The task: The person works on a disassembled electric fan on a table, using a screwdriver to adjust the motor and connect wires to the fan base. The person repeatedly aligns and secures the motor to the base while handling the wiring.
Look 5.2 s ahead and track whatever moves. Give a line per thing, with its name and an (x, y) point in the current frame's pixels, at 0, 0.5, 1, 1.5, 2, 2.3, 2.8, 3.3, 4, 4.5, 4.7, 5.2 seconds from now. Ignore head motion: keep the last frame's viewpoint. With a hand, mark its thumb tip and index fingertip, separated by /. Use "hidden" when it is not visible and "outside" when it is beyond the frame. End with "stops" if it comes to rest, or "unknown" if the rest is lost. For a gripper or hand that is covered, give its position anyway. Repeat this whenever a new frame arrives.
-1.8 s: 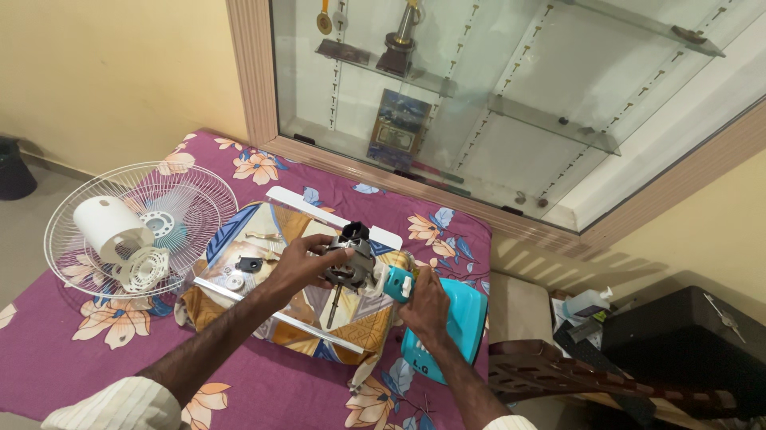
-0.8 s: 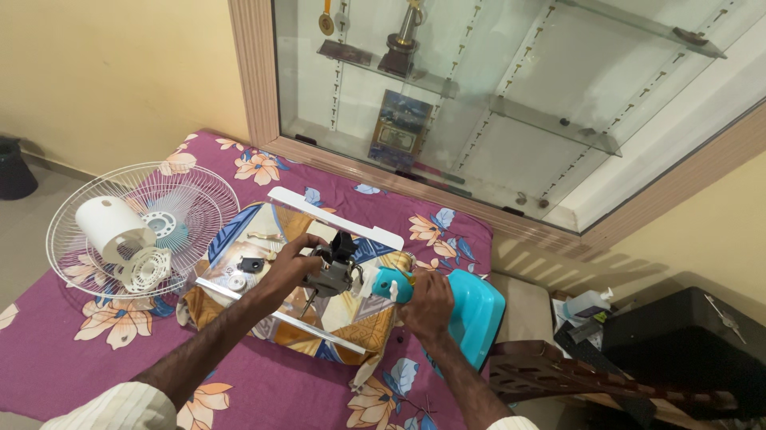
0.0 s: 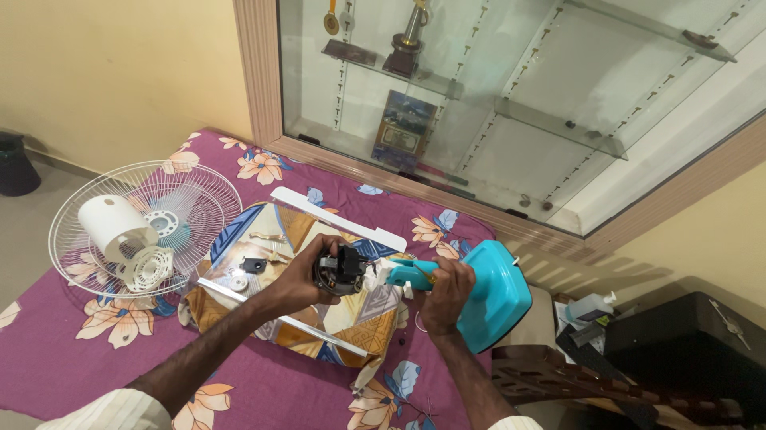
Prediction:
grey metal fan motor: (340, 272) (333, 264) (329, 263) (329, 268) (335, 274) (335, 272) (330, 268) (331, 263) (325, 286) (320, 287) stops
teal fan base with stand: (481, 290) (486, 284) (488, 280) (483, 288) (480, 295) (489, 291) (487, 278) (485, 277) (471, 292) (461, 299) (454, 313) (455, 323)
yellow-handled screwdriver: (424, 275) (421, 271) (419, 274) (416, 271) (423, 276) (426, 275) (425, 279) (424, 281) (417, 275) (411, 273) (408, 282) (404, 292)
left hand: (340, 303)/(337, 256) (332, 292)/(328, 247) (328, 288)/(322, 250) (323, 298)/(322, 253) (332, 306)/(332, 262) (336, 305)/(332, 257) (329, 298)/(324, 251) (334, 284)/(322, 245) (322, 255)/(329, 269) (318, 257)/(327, 287) (319, 262)/(329, 283) (318, 259)/(332, 291)
right hand: (409, 272)/(433, 271) (407, 267)/(426, 267) (410, 267)/(426, 268) (406, 271)/(420, 265) (406, 275)/(426, 271) (412, 272)/(432, 274) (414, 273)/(430, 276) (413, 275)/(428, 276) (394, 291)/(418, 268) (389, 292)/(408, 267) (391, 307)/(404, 278) (389, 314)/(401, 287)

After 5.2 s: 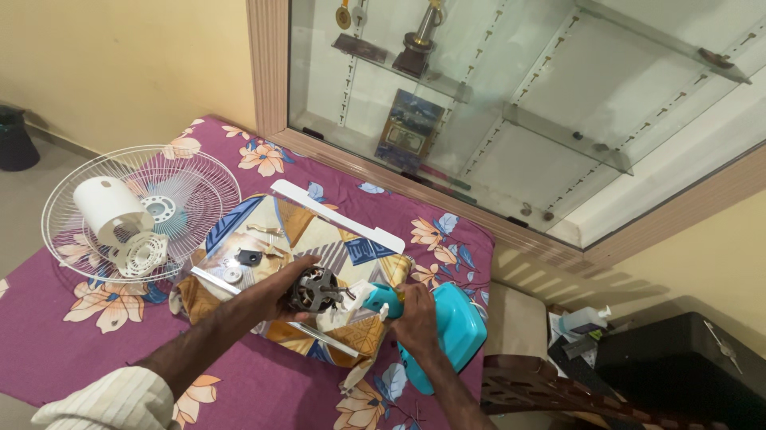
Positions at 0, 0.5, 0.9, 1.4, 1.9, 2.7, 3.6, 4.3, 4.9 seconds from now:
grey metal fan motor: (314, 289) (320, 283) (322, 285) (319, 276) (320, 276) (315, 287) (317, 275) (320, 277) (327, 282)
teal fan base with stand: (449, 328) (459, 313) (456, 325) (441, 337) (441, 341) (453, 361) (444, 347) (439, 350) (439, 359)
yellow-handled screwdriver: (400, 294) (409, 283) (408, 281) (408, 276) (407, 275) (399, 280) (404, 269) stops
left hand: (315, 255)/(327, 289) (309, 246)/(318, 288) (318, 261)/(311, 301) (313, 278)/(345, 264) (340, 260)/(313, 286) (317, 258)/(305, 307) (320, 260)/(305, 273) (325, 266)/(296, 259) (333, 286)/(319, 262)
right hand: (383, 315)/(397, 288) (394, 300)/(408, 276) (394, 300)/(408, 278) (389, 304)/(405, 279) (388, 309)/(404, 279) (392, 328)/(400, 280) (387, 312)/(398, 266) (386, 317)/(396, 259) (388, 326)/(399, 267)

